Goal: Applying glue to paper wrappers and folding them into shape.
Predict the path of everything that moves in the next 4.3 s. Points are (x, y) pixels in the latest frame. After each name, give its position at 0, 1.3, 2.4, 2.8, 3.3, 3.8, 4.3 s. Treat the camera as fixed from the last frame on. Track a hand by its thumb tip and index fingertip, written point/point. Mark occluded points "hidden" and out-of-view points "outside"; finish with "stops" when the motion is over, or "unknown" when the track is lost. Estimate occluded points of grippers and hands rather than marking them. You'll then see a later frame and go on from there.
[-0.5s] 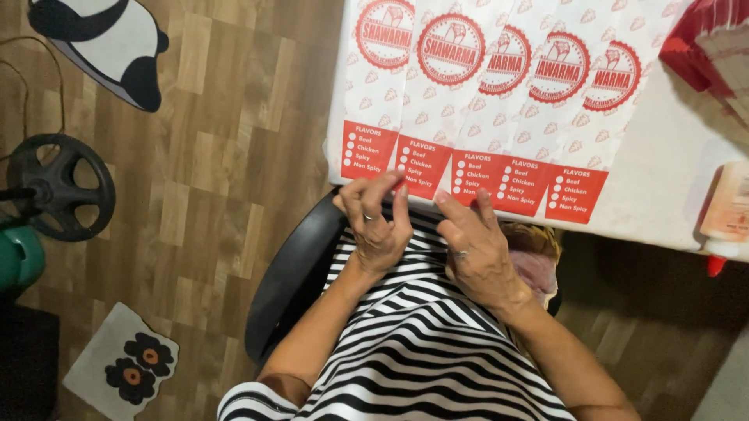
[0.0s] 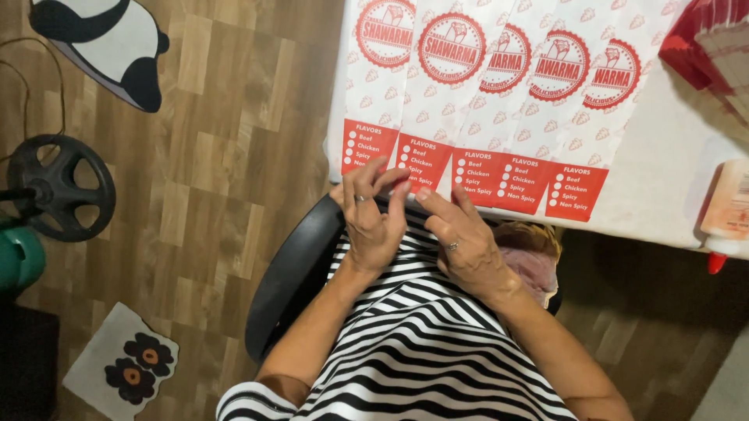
bunch of red and white shawarma wrappers: (486, 99) (494, 91) (499, 105) (504, 29) (513, 91) (526, 84) (499, 79)
left hand: (407, 181)/(390, 162) (391, 101)/(360, 63) (469, 115)/(419, 71) (485, 50)/(498, 61) (484, 75)/(509, 60) (506, 76)/(504, 71) (472, 75)/(479, 68)
right hand: (440, 226)/(427, 224) (551, 156)/(608, 145) (457, 160)/(502, 100) (511, 145)/(555, 57) (598, 127)/(593, 126) (581, 126)/(612, 95) (609, 167)/(621, 158)

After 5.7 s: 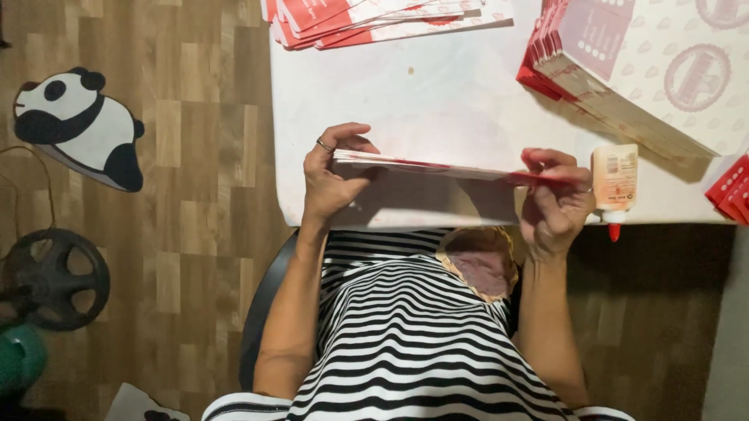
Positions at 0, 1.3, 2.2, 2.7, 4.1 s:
bunch of red and white shawarma wrappers: (451, 171) (475, 162) (474, 166) (507, 236) outside
left hand: (386, 170)/(367, 128) (399, 175)/(374, 121) (397, 167)/(390, 138) (445, 215)/(410, 145) (533, 259)/(530, 259)
right hand: (534, 181)/(548, 175) (595, 203)/(606, 153) (531, 183)/(538, 179) (609, 250)/(668, 240) (567, 274)/(565, 254)

